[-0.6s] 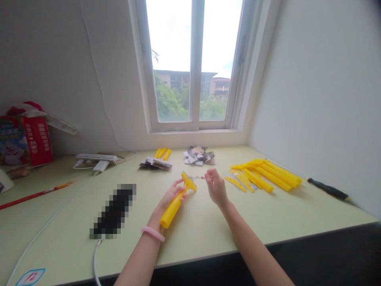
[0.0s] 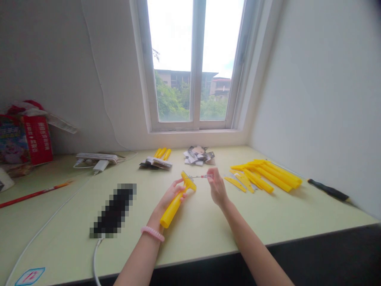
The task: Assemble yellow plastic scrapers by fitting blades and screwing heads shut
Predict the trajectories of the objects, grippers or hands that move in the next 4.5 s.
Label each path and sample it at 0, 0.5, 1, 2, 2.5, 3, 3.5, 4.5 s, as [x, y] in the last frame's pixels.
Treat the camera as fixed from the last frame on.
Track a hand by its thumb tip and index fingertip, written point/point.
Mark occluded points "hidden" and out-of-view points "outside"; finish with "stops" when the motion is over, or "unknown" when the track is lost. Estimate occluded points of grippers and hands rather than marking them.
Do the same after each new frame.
yellow plastic scraper: [176, 203] [176, 203] [176, 203] [176, 203] [176, 203] [176, 204] [172, 195] [173, 195]
small screwdriver: [202, 176] [202, 176] [202, 177] [202, 178] [202, 178] [202, 178] [214, 173] hidden
left hand: [186, 188]/[185, 178] [186, 189]/[185, 179] [186, 189]/[185, 178] [186, 189]/[185, 179] [187, 188]/[185, 178] [186, 188]/[185, 179] [178, 180]/[174, 171] [176, 180]/[173, 172]
right hand: [210, 175]/[207, 176] [210, 175]/[208, 176] [209, 175]/[208, 176] [207, 176]/[207, 176] [207, 176]/[207, 176] [206, 176]/[206, 177] [218, 173]/[215, 173] [194, 154]/[194, 154]

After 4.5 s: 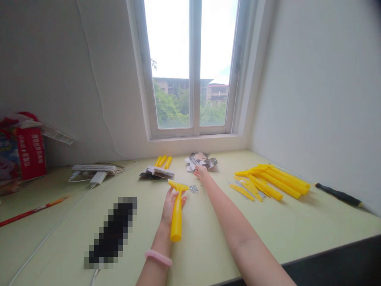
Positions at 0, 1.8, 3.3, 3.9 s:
yellow plastic scraper: [177, 208] [201, 212] [210, 201] [208, 196]
black and white cardboard sleeve: [198, 166] [195, 201] [190, 199] [192, 199]
left hand: [180, 190]/[175, 182] [191, 191]/[195, 187] [188, 198]/[187, 197] [189, 198]/[190, 194]
right hand: [196, 161]/[196, 161] [206, 193]/[201, 190] [216, 208]/[207, 199] [221, 202]/[208, 194]

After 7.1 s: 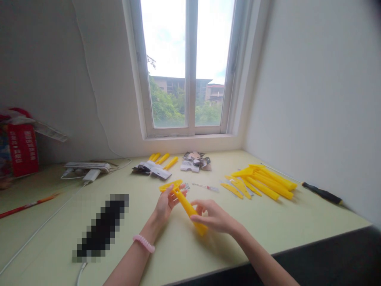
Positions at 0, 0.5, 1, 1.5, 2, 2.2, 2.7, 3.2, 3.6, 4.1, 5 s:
yellow plastic scraper: [187, 207] [189, 221] [191, 225] stops
metal scraper blade: hidden hidden hidden hidden hidden hidden [226, 180] [205, 176] [190, 181] stops
left hand: [173, 185]/[179, 181] [181, 192]/[185, 191] [185, 197]/[187, 195] stops

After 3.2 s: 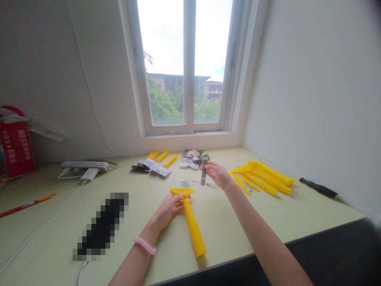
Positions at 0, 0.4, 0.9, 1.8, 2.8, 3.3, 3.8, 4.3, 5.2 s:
yellow plastic scraper: [192, 221] [192, 220] [192, 221] [192, 221] [192, 222] [192, 222] [192, 222] [192, 222] [185, 225]
metal scraper blade: [204, 172] [190, 178] [192, 179] [193, 178] [197, 177] [199, 176] [199, 174] [199, 175] [199, 171]
right hand: [205, 167]/[207, 162] [195, 174]/[196, 173] [198, 175]/[202, 176] [199, 175]/[201, 177] [195, 179]/[201, 175] [195, 179]/[201, 172] [194, 178]/[198, 174] [196, 179]/[199, 176] [199, 174]/[196, 169]

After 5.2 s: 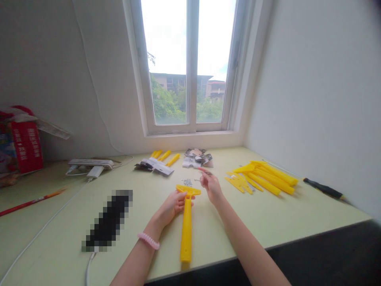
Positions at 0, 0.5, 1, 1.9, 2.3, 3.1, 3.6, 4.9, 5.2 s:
yellow plastic scraper: [188, 222] [179, 220] [178, 220] [176, 220] [173, 224] [171, 225] [172, 225] [172, 222] [172, 222]
metal scraper blade: [202, 170] [200, 173] [188, 183] [187, 186] [183, 186] [179, 185] [178, 185] stops
left hand: [188, 193]/[190, 191] [189, 194]/[191, 189] [187, 192]/[190, 188] [185, 189]/[186, 187] [185, 187]/[183, 190] [178, 185]/[178, 188] stops
right hand: [202, 173]/[199, 167] [197, 177]/[195, 165] [192, 187]/[195, 191] [191, 189]/[196, 196] [188, 190]/[193, 196] [189, 190]/[187, 194] [188, 191]/[187, 193] [189, 185]/[187, 184] [189, 187]/[187, 186]

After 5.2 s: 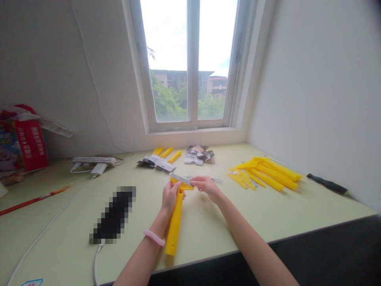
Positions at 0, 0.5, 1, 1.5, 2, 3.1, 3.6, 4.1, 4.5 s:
metal scraper blade: [181, 179] [181, 179] [188, 173] [197, 168] [198, 182] [191, 187] [188, 185] stops
left hand: [181, 181]/[180, 183] [180, 180]/[180, 183] [181, 182]/[180, 185] [184, 184]/[184, 186] [188, 188]/[188, 188] [186, 185]/[187, 186] [188, 186]/[189, 186] [189, 184]/[188, 185] [185, 185]/[186, 186]
right hand: [191, 183]/[189, 183] [192, 183]/[191, 184] [197, 174]/[198, 173] [201, 171]/[199, 165] [195, 174]/[194, 176] [189, 187]/[185, 185] stops

